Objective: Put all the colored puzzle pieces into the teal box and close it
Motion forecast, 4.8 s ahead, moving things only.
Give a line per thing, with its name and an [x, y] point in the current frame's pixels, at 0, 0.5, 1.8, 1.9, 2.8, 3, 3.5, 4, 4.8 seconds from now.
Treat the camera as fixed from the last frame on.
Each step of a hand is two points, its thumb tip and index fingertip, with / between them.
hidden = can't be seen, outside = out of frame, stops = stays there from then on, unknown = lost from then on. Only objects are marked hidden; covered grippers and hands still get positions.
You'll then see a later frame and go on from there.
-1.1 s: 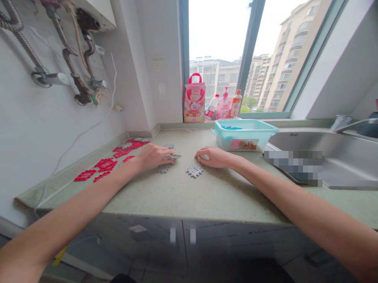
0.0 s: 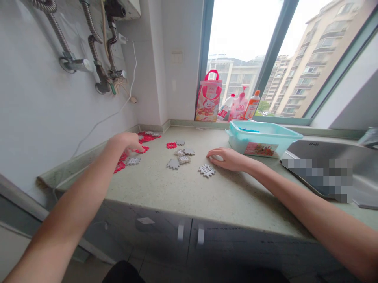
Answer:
red puzzle piece: [159, 151] [174, 152] [174, 152] [174, 152] [175, 152] [169, 150] [145, 151] stops

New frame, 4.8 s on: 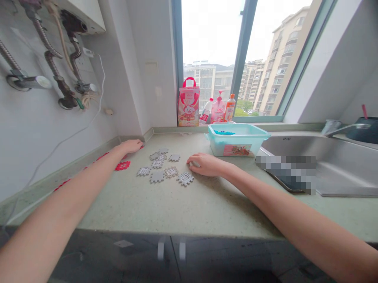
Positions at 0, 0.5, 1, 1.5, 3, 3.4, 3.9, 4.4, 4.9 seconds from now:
gray puzzle piece: [144, 171] [144, 171] [144, 171] [144, 171] [144, 171] [144, 171] [144, 171] [144, 171] [167, 172]
left hand: [146, 143]/[144, 144] [150, 150]/[157, 143] [146, 151]/[151, 147] [167, 169]/[172, 155] [179, 155]/[179, 152] [172, 156]/[173, 156] [172, 162]/[174, 160] [164, 170]/[173, 160] [163, 177]/[168, 168]
right hand: [191, 167]/[187, 165] [191, 167]/[187, 166] [190, 165]/[187, 164] [181, 183]/[179, 172] [185, 159]/[187, 157] [192, 161]/[190, 158] [193, 157]/[190, 151] [195, 168]/[186, 163] [192, 169]/[186, 164]

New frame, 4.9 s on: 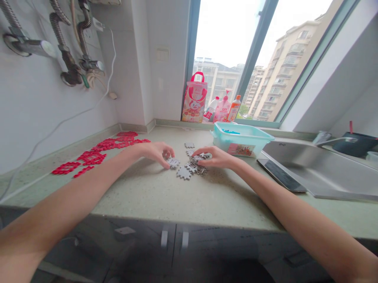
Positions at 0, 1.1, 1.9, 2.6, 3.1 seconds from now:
smooth gray puzzle piece: [184, 173] [194, 156] hidden hidden hidden
bunch of gray puzzle pieces: [200, 160] [197, 160] [189, 163] stops
left hand: [169, 168]/[173, 160] [167, 167]/[169, 159] [175, 153]/[173, 152] [174, 144]/[170, 151] [173, 145]/[170, 151]
right hand: [198, 163]/[192, 158] [193, 161]/[190, 153] [184, 165]/[179, 158] [185, 169]/[179, 158] [187, 168]/[180, 159]

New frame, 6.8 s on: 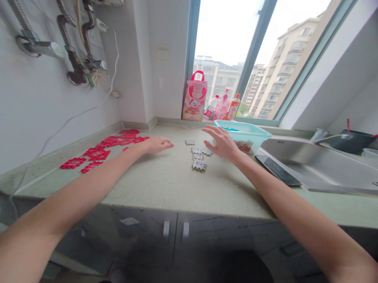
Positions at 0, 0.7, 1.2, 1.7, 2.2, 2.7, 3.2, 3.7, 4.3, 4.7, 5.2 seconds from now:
gray puzzle piece: [190, 142] [190, 142] [190, 142] [191, 145] [193, 145] [189, 148] [189, 148] [187, 149] [197, 147] [195, 143] [196, 139]
right hand: [205, 142]/[200, 130] [197, 153]/[191, 151] [203, 148]/[192, 144] [198, 149]/[194, 148] [197, 151]/[195, 143] [196, 157]/[196, 152] [189, 146]/[186, 141] [190, 152]/[189, 150] [200, 151]/[197, 146] [198, 149]/[193, 142] [198, 145]/[194, 138]

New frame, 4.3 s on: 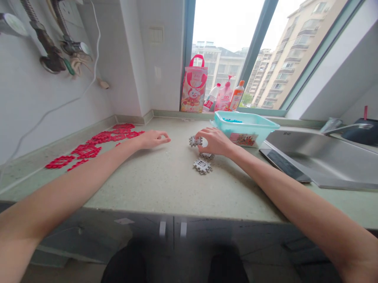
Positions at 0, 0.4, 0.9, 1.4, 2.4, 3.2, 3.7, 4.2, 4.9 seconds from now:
gray puzzle piece: [196, 141] [193, 137] [195, 133] [200, 131] [204, 144] hidden hidden hidden hidden
stack of gray puzzle pieces: [203, 164] [203, 164] [203, 164] [203, 164] [203, 164] [203, 159] [204, 155] [203, 162] [199, 159]
left hand: [171, 140]/[167, 141] [171, 138]/[168, 138] [169, 140]/[169, 135] stops
right hand: [198, 146]/[195, 140] [196, 143]/[192, 136] [197, 139]/[192, 132] [202, 137]/[198, 130] [202, 146]/[206, 141] [205, 156]/[204, 148] [204, 154]/[204, 145] [203, 163]/[199, 154] [198, 168]/[193, 155]

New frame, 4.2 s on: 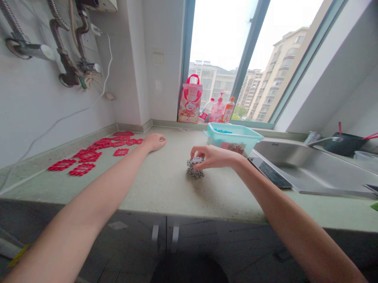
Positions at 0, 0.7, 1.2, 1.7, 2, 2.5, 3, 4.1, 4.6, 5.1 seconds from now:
stack of gray puzzle pieces: [196, 167] [192, 165] [192, 159] [193, 163] [197, 151] [245, 122] hidden hidden hidden hidden
left hand: [165, 142]/[165, 141] [165, 142]/[165, 141] [165, 142]/[165, 141] [165, 142]/[164, 141] [165, 142]/[164, 140] [165, 141]/[164, 141] [165, 142]/[164, 141] [165, 142]/[165, 141] [161, 145]/[161, 144] [111, 156]/[114, 141]
right hand: [196, 169]/[193, 160] [191, 173]/[187, 162] [191, 167]/[186, 158] [193, 173]/[187, 164] [196, 160]/[190, 152] [237, 126]/[242, 120] [238, 129]/[240, 130] [240, 128]/[241, 134] [224, 132]/[218, 131] [222, 131]/[217, 130]

